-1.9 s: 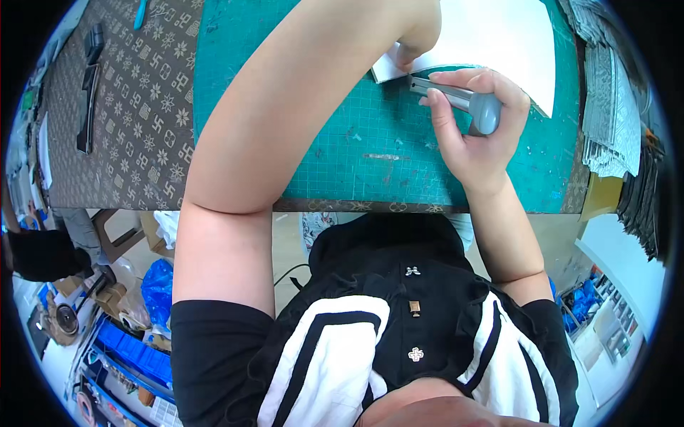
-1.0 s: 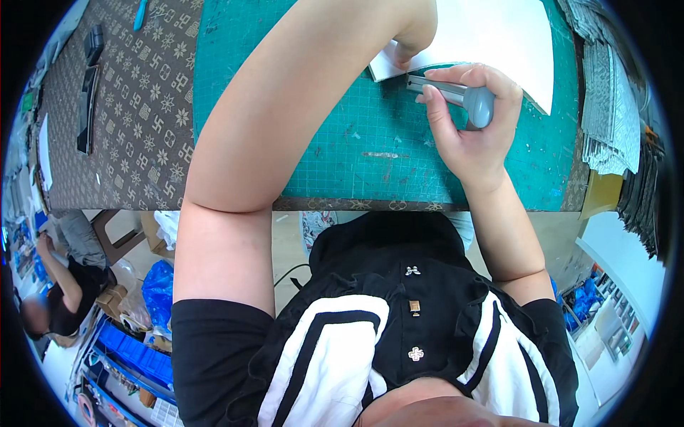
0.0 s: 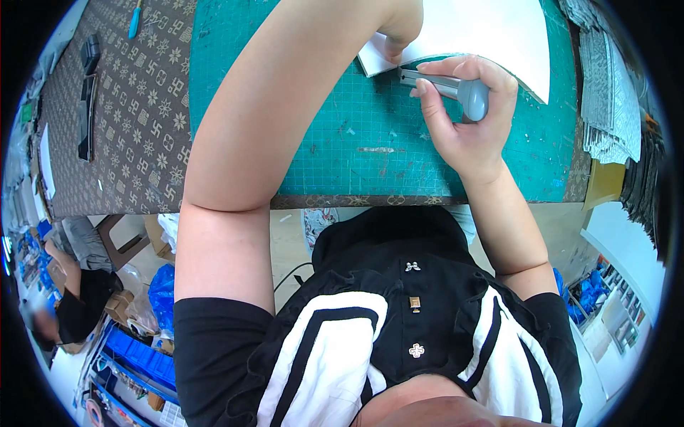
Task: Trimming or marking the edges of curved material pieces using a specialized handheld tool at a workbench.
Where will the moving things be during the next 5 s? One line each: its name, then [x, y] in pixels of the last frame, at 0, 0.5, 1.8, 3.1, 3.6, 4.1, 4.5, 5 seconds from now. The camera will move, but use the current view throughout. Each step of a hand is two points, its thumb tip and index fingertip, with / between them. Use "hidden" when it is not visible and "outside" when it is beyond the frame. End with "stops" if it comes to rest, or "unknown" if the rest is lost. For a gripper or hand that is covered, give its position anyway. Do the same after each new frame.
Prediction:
gray utility knife: [450, 86] [448, 86] [445, 84] [459, 63] [459, 64] [424, 63] [420, 56] [430, 65]
right hand: [423, 82]/[458, 61] [421, 81]/[453, 60] [420, 78]/[450, 55] [465, 79]/[493, 39] [462, 77]/[489, 35] [434, 60]/[431, 18] [429, 62]/[416, 22] [441, 66]/[434, 26]

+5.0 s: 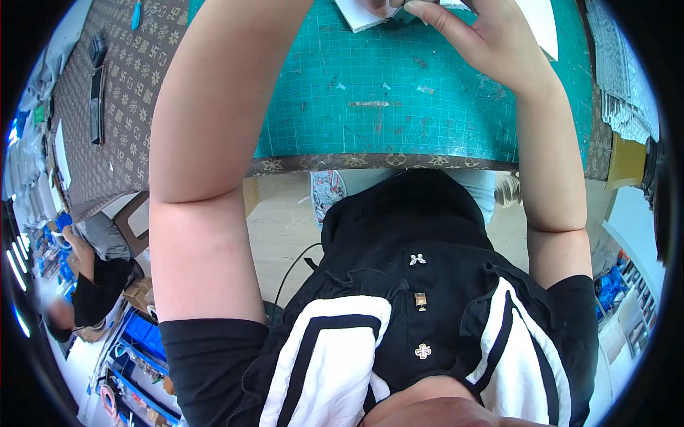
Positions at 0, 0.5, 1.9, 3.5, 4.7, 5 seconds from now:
gray utility knife: [409, 6] [408, 6] [425, 19] hidden [436, 17] [419, 15]
right hand: [424, 9]/outside [420, 10]/outside [450, 9]/outside unknown

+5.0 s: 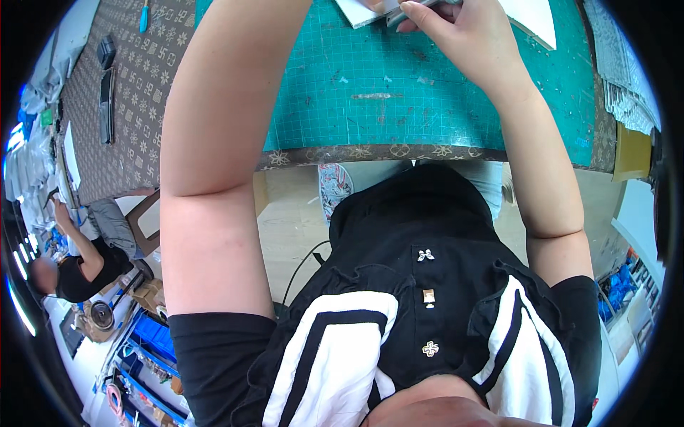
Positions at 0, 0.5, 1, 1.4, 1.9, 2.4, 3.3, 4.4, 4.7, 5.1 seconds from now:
gray utility knife: [415, 7] [430, 7] [428, 7] [409, 8] [443, 5] [425, 6] hidden hidden hidden hidden
right hand: [419, 8]/outside [423, 10]/outside [419, 11]/outside [425, 1]/outside [443, 16]/outside [425, 16]/outside [428, 16]/outside [419, 10]/outside [419, 16]/outside [421, 9]/outside

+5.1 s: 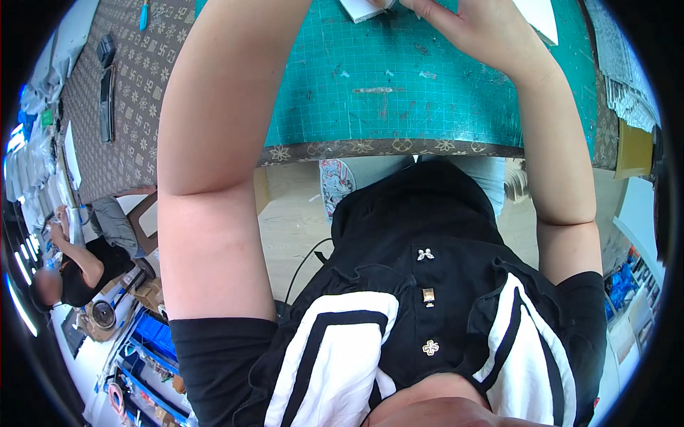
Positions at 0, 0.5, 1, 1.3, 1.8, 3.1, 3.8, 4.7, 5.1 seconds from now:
gray utility knife: hidden hidden [607, 60] [600, 82] [597, 80] stops
white curved template sheet: [538, 13] [538, 13] [538, 13] outside outside outside outside outside outside
stack of curved silver quilted pieces: hidden hidden [511, 18] [378, 0] outside outside outside outside outside
left hand: [371, 5]/outside [371, 11]/outside [372, 16]/outside [366, 4]/outside outside outside outside outside outside
right hand: [422, 2]/outside [421, 16]/outside [599, 57]/[605, 56] [596, 80]/[596, 80] [589, 71]/[589, 74] [585, 66]/[584, 69] stops

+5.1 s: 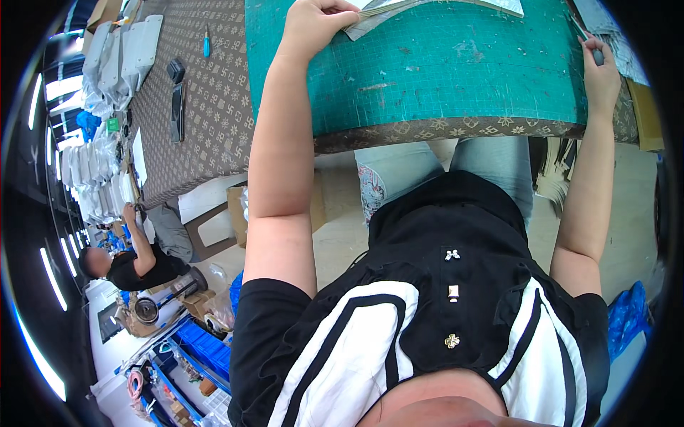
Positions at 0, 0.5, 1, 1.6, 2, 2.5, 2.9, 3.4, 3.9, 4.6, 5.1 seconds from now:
white curved template sheet: [369, 3] [367, 2] outside outside outside outside outside outside outside outside outside
stack of curved silver quilted pieces: [401, 7] [401, 6] [408, 4] [388, 13] outside outside outside outside outside outside outside
left hand: [355, 19]/[351, 14] [349, 17]/[348, 11] [350, 17]/[348, 11] [355, 11]/[355, 8] [365, 6]/[365, 4] [369, 8]/[368, 6] [371, 10]/[368, 7] [370, 9]/[367, 6] [371, 10]/[368, 6] [367, 12]/[369, 6] [367, 23]/[366, 13]
right hand: [585, 43]/[585, 44] [585, 42]/[585, 43] [584, 40]/[584, 41] [419, 15]/[416, 7] [379, 11]/[379, 10] [382, 10]/[384, 8] [389, 8]/[390, 7] [384, 11]/[385, 8] [389, 11]/[391, 11] outside [453, 2]/outside

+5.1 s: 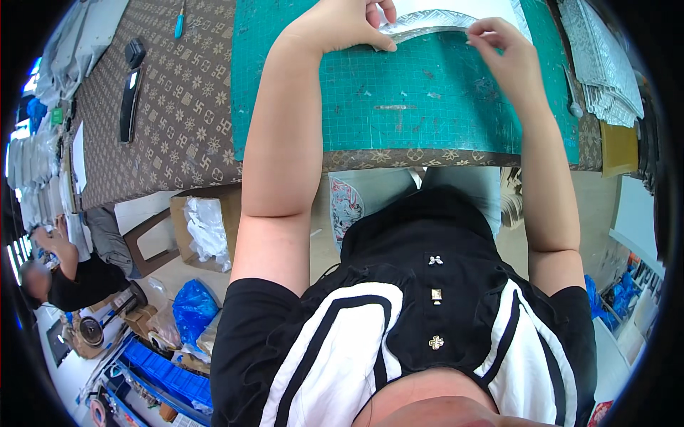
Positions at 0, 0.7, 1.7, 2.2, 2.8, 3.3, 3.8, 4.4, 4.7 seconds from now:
white curved template sheet: [454, 3] [476, 7] [477, 8] [454, 5] outside outside outside outside outside
stack of curved silver quilted pieces: [440, 20] [498, 35] [499, 36] [447, 22] [436, 23] [436, 17] outside hidden hidden
left hand: [389, 35]/[389, 24] [383, 23]/[384, 15] [385, 23]/[386, 14] [383, 24]/[381, 17] outside [345, 4]/outside outside [245, 21]/[233, 12] [245, 25]/[232, 16]
right hand: [472, 35]/[472, 32] [412, 27]/[416, 24] [410, 22]/[413, 23] [508, 29]/[505, 24] [547, 65]/[548, 51] [519, 5]/[512, 11] outside unknown

